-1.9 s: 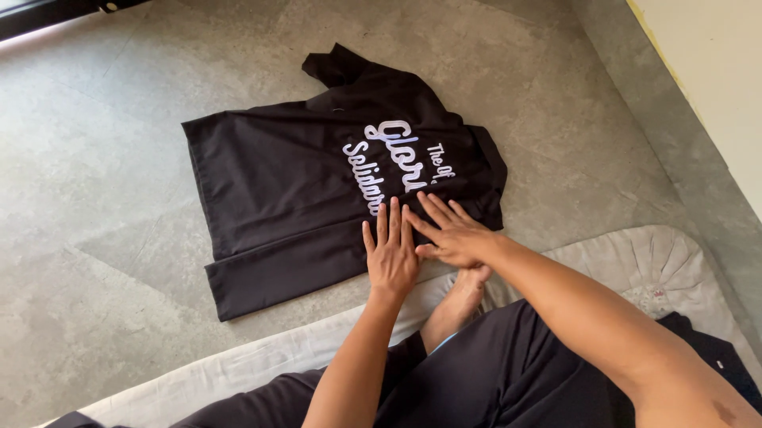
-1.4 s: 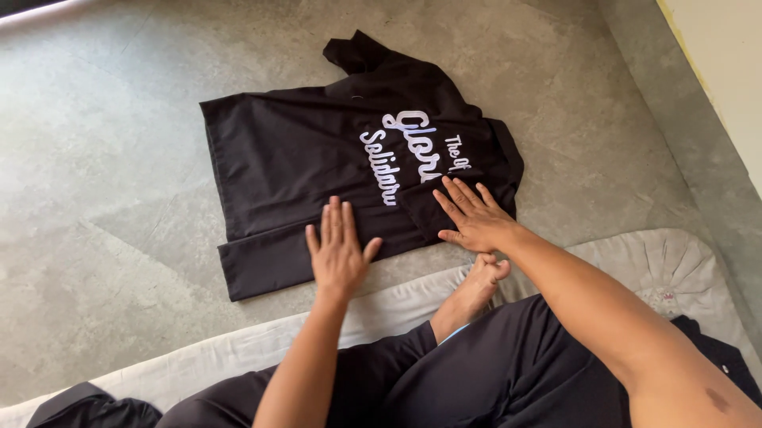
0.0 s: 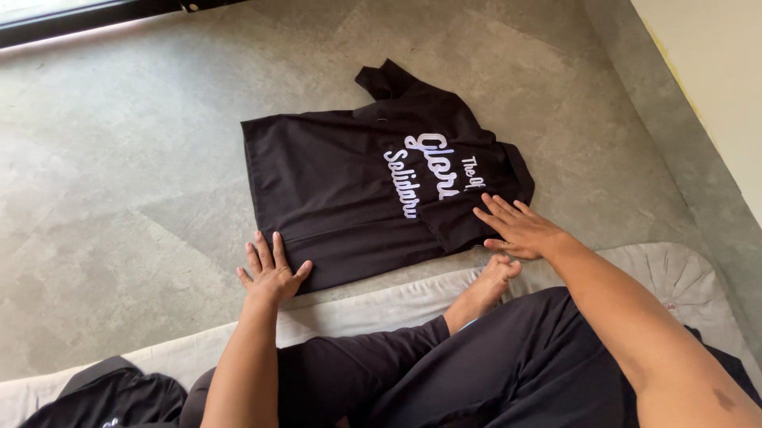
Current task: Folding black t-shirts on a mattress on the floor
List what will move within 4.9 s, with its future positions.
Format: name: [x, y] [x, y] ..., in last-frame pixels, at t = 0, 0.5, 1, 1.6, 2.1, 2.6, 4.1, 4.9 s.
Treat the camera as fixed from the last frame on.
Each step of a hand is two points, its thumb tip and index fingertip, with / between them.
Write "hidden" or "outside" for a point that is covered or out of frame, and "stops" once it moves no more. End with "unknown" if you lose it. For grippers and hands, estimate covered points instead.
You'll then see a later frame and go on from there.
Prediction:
black t-shirt with white script lettering: [387, 187] [390, 190] [389, 190] [386, 188] [390, 218] [385, 223] [389, 221] [391, 220]
left hand: [311, 262]/[276, 235] [282, 278]/[249, 271] [273, 276]/[260, 278] [261, 281]/[252, 275] [270, 317]/[250, 300] [269, 243]/[238, 239] [237, 156]/[235, 155] [234, 160]/[233, 155]
right hand: [482, 246]/[474, 212] [505, 223]/[518, 199] [506, 218]/[530, 212] [502, 225]/[518, 216] [513, 251]/[525, 242] [511, 197]/[533, 197] [499, 149]/[497, 146] [474, 97]/[478, 92]

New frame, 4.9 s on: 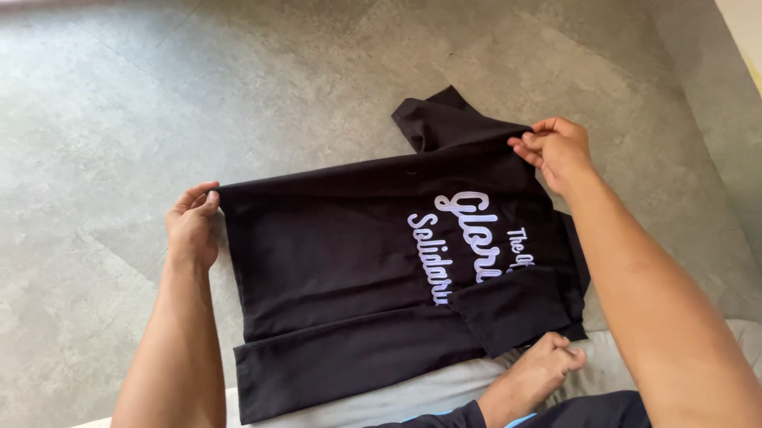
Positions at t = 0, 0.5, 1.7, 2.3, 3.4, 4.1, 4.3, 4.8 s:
black t-shirt with white script lettering: [405, 269] [408, 271] [401, 276] [405, 282] [404, 292] stops
left hand: [216, 191]/[214, 185] [216, 224]/[204, 213] [208, 263]/[208, 258] [234, 313]/[233, 317] [246, 295]/[217, 278] [235, 266]/[200, 261] [235, 266]/[222, 253] [234, 265]/[217, 241]
right hand: [527, 135]/[532, 130] [522, 160]/[529, 149] [524, 197]/[524, 192] [529, 230]/[540, 219] [529, 296]/[508, 266] [534, 187]/[540, 172] [535, 196]/[529, 188] [542, 207]/[536, 185]

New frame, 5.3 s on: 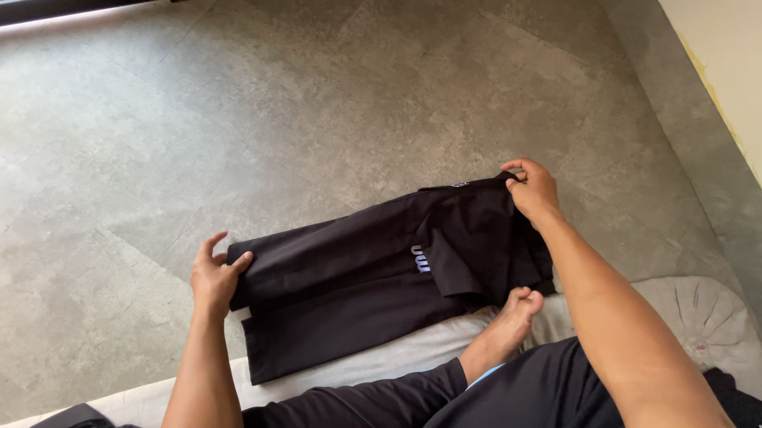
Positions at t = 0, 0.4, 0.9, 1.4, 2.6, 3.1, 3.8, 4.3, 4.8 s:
left hand: [250, 254]/[225, 235] [231, 245]/[219, 244] [256, 274]/[212, 263] [247, 274]/[225, 261] [246, 263]/[245, 266] [248, 263]/[227, 257] [332, 274]/[298, 233] [304, 261]/[271, 233] [264, 246]/[252, 246]
right hand: [508, 182]/[503, 168] [509, 180]/[498, 175] [490, 206]/[528, 169] [481, 236]/[469, 202] [517, 174]/[524, 164] [512, 185]/[501, 177] [428, 249]/[421, 211] [435, 234]/[446, 194] [500, 182]/[490, 174]

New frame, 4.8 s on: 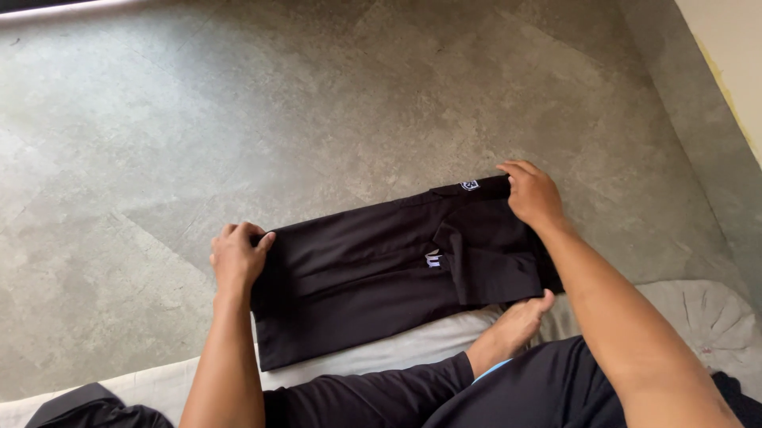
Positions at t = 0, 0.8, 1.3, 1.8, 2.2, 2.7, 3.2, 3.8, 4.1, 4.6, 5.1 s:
left hand: [273, 235]/[260, 235] [354, 256]/[334, 213] [324, 252]/[292, 221] [400, 252]/[379, 208] [446, 241]/[426, 199] [345, 248]/[314, 218] [325, 249]/[291, 223] unknown
right hand: [509, 178]/[499, 169] [430, 232]/[427, 195] [432, 230]/[435, 191] [431, 232]/[435, 191] [433, 221]/[434, 186] [461, 206]/[473, 173] [518, 171]/[505, 161] [511, 172]/[510, 165] [519, 168]/[517, 159] [525, 179]/[516, 164] [533, 170]/[521, 152]

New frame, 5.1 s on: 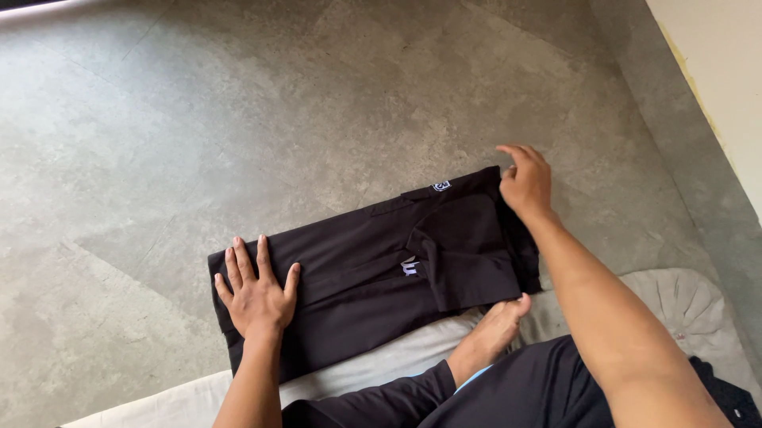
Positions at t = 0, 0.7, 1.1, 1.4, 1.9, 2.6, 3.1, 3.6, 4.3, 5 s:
left hand: [298, 264]/[262, 240] [295, 264]/[253, 240] [288, 270]/[240, 246] [315, 253]/[273, 229] [306, 263]/[273, 237] [423, 245]/[397, 204] [283, 275]/[247, 248] [278, 261]/[233, 241] [432, 286]/[439, 276] [428, 233]/[416, 218]
right hand: [507, 169]/[494, 151] [446, 205]/[463, 170] [447, 207]/[462, 168] [416, 218]/[416, 177] [402, 238]/[400, 201] [403, 239]/[399, 204] [403, 238]/[399, 201] [445, 195]/[436, 175] [514, 268]/[492, 253] [494, 226]/[495, 214]

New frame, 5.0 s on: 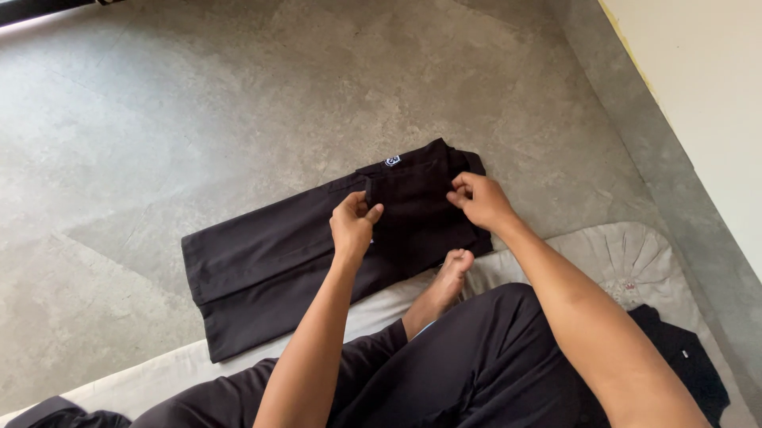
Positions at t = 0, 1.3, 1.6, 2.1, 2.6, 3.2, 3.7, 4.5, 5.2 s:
left hand: [382, 208]/[372, 196] [371, 201]/[361, 188] [368, 199]/[361, 189] [369, 187]/[362, 184] [372, 180]/[364, 182] [400, 194]/[385, 166] [399, 206]/[381, 172] [330, 231]/[307, 205] [245, 256]/[212, 243]
right hand: [447, 199]/[450, 188] [444, 190]/[431, 168] [441, 191]/[433, 168] [440, 190]/[436, 170] [440, 183]/[437, 166] [400, 206]/[394, 172] [395, 203]/[409, 168] [392, 210]/[409, 168] [434, 191]/[450, 149]

